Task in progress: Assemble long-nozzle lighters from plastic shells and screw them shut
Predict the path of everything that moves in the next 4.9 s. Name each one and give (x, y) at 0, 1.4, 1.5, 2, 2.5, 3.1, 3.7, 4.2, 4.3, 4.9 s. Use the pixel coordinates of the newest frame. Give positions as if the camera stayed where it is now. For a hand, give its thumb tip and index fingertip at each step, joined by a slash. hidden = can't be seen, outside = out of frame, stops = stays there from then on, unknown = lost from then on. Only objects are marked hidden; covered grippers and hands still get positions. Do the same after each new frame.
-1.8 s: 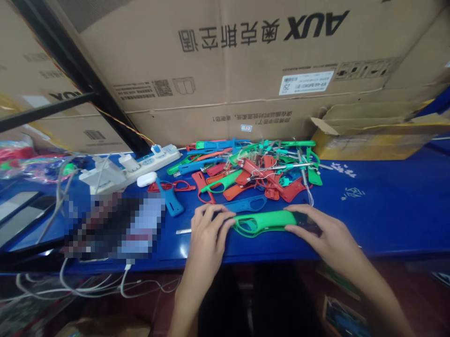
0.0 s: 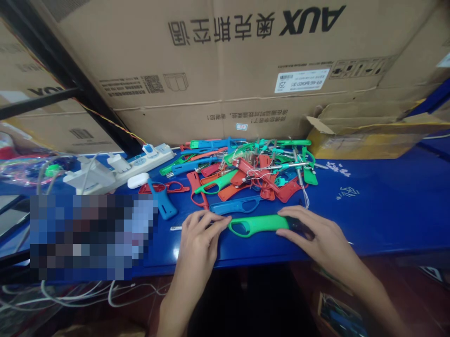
green lighter body with metal nozzle: (237, 228) (241, 239) (243, 239) (250, 223) (243, 226) (231, 225) (237, 231) stops
green plastic shell half: (263, 224) (266, 242) (269, 244) (272, 255) (271, 247) (262, 239) (264, 233) (250, 228) stops
red and purple handled screwdriver: (299, 227) (300, 268) (308, 275) (314, 311) (315, 299) (303, 281) (300, 254) (283, 234) (282, 234) (259, 242)
left hand: (221, 225)/(234, 219) (234, 239)/(243, 234) (236, 241)/(245, 231) (242, 230)/(259, 204) (233, 228)/(240, 212) (233, 238)/(234, 232) (219, 243)/(220, 226) (227, 229)/(229, 227) stops
right hand: (280, 230)/(277, 215) (288, 256)/(278, 243) (292, 263)/(282, 251) (278, 283)/(268, 269) (285, 270)/(274, 244) (272, 257)/(265, 241) (276, 248)/(268, 231) (242, 243)/(238, 224) (241, 241)/(239, 227) (242, 238)/(241, 229)

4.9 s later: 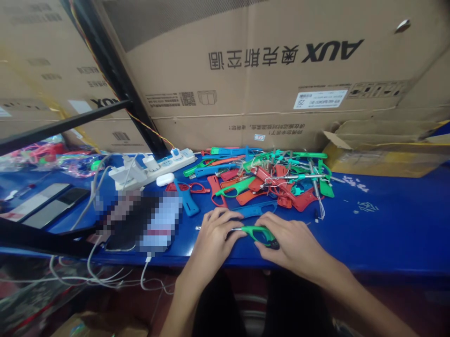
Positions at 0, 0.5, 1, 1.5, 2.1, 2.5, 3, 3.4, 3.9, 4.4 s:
green lighter body with metal nozzle: (249, 232) (249, 231) (256, 232) (254, 230) (256, 235) (253, 235) (253, 236) (253, 237) (255, 237) (259, 235)
green plastic shell half: (265, 234) (267, 233) (336, 204) (325, 209) (348, 216) stops
green plastic shell half: (240, 186) (240, 186) (240, 186) (238, 182) (279, 229) (278, 234) (279, 233) (277, 233) (279, 234) (284, 239)
red and purple handled screwdriver: (275, 244) (275, 242) (353, 221) (352, 224) (349, 245) (337, 246) hidden hidden hidden (324, 260)
left hand: (246, 231)/(246, 230) (245, 232)/(246, 230) (244, 226)/(244, 209) (220, 185)/(221, 187) (256, 220)/(261, 220) (245, 230)/(251, 224) (243, 228)/(248, 226) (243, 229)/(249, 225) (244, 231)/(250, 226) (257, 239)/(260, 225)
right hand: (259, 240)/(258, 232) (257, 242)/(256, 231) (323, 213)/(320, 198) (334, 212)/(325, 198) (293, 237)/(280, 220) (289, 242)/(278, 228) (292, 242)/(282, 227) (291, 240)/(280, 228) (289, 240)/(280, 228) (308, 250)/(294, 235)

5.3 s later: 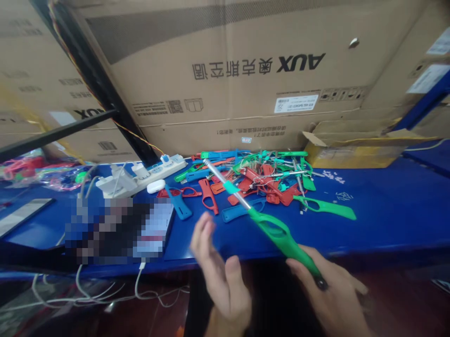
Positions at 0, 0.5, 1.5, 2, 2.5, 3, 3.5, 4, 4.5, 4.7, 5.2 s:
green lighter body with metal nozzle: (262, 221) (284, 237) (309, 256) (248, 205) (232, 203) (235, 201) (236, 200) (238, 201) (221, 205) (217, 204) (214, 203)
green plastic shell half: (287, 244) (278, 276) (300, 275) (257, 231) (242, 228) (245, 226) (245, 228) (246, 228) (234, 228) (227, 227) (227, 225)
red and purple handled screwdriver: (321, 283) hidden hidden (387, 221) (368, 210) (354, 204) (347, 194) (336, 186) (281, 246) (261, 247) (258, 252)
left hand: (233, 243)/(220, 214) (289, 250)/(303, 257) (302, 276)/(298, 263) (256, 207)/(266, 214) (239, 203)/(249, 217) (242, 204)/(253, 219) (242, 205)/(254, 223) (243, 205)/(255, 216) (224, 200)/(239, 202) (217, 199)/(231, 198) (212, 201)/(228, 206)
right hand: (292, 260)/(286, 255) (372, 256)/(320, 256) (299, 231)/(295, 249) (358, 210)/(353, 209) (341, 207)/(338, 209) (335, 200)/(331, 201) (334, 192)/(335, 196) (324, 184)/(325, 188) (261, 231)/(256, 241) (245, 234)/(241, 242) (245, 240)/(238, 244)

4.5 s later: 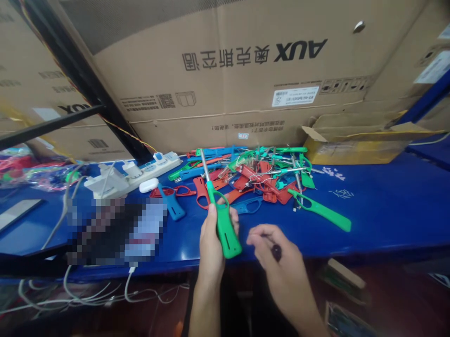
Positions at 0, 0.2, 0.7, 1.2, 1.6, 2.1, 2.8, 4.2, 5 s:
green lighter body with metal nozzle: (216, 205) (210, 204) (207, 203) (207, 203) (211, 202) (211, 200) (211, 201) (213, 198) (207, 199)
red and purple handled screwdriver: (276, 251) (255, 252) (252, 257) (293, 246) (279, 236) (275, 233) (275, 233) (272, 228) (270, 229)
left hand: (216, 201)/(233, 202) (208, 201)/(224, 198) (203, 203)/(221, 206) (203, 200)/(219, 200) (208, 200)/(221, 199) (209, 200)/(224, 208) (211, 202)/(225, 211) (213, 201)/(227, 218) (207, 204)/(223, 217)
right hand: (254, 234)/(250, 244) (238, 238)/(234, 245) (238, 243)/(231, 247) (272, 234)/(264, 237) (300, 211)/(277, 233) (287, 215)/(273, 233) (280, 223)/(292, 202) (290, 223)/(286, 202) (281, 226)/(284, 200)

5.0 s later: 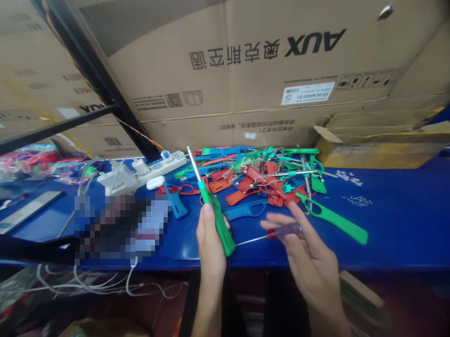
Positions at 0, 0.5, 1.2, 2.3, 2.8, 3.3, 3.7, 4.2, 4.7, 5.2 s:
green lighter body with metal nozzle: (208, 198) (209, 199) (210, 199) (211, 198) (211, 197) (213, 197) (208, 199) (212, 198) (220, 200) (221, 201)
red and purple handled screwdriver: (272, 234) (273, 241) (272, 240) (271, 237) (270, 240) (269, 245) (270, 243) (272, 246) (274, 241) (267, 247)
left hand: (207, 204)/(224, 218) (208, 205)/(223, 217) (208, 205)/(225, 220) (209, 204)/(224, 215) (210, 204)/(225, 218) (212, 203)/(223, 216) (208, 205)/(223, 212) (211, 202)/(223, 216) (219, 205)/(228, 213) (218, 205)/(229, 217)
right hand: (285, 232)/(290, 204) (284, 231)/(288, 215) (285, 237)/(288, 220) (284, 235)/(285, 213) (284, 237)/(286, 212) (277, 243)/(276, 219) (273, 240)/(273, 234) (275, 252)/(271, 243) (266, 240)/(269, 250) (264, 254)/(257, 250)

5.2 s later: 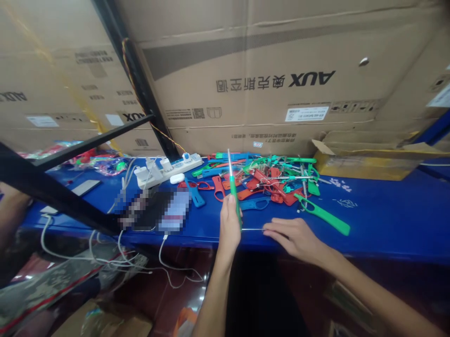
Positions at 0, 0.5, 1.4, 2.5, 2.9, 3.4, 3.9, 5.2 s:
green lighter body with metal nozzle: (234, 193) (236, 190) (243, 200) (211, 199) (213, 201) (212, 202) (214, 200) (364, 146)
green plastic shell half: (238, 212) (241, 210) (243, 213) (219, 216) (221, 217) (221, 218) (222, 218) (380, 143)
red and purple handled screwdriver: (268, 229) (266, 227) (260, 234) (281, 212) (280, 213) (276, 212) (277, 210) (428, 128)
left hand: (232, 194)/(239, 206) (231, 193)/(236, 198) (236, 197)/(235, 198) (209, 187)/(223, 198) (218, 193)/(223, 211) (218, 193)/(221, 211) (216, 190)/(224, 208) (252, 200)/(259, 205)
right hand: (266, 233)/(260, 233) (262, 228)/(257, 228) (252, 232)/(262, 251) (276, 209)/(271, 212) (274, 210)/(269, 213) (271, 210)/(267, 214) (270, 208)/(266, 211) (411, 114)/(419, 127)

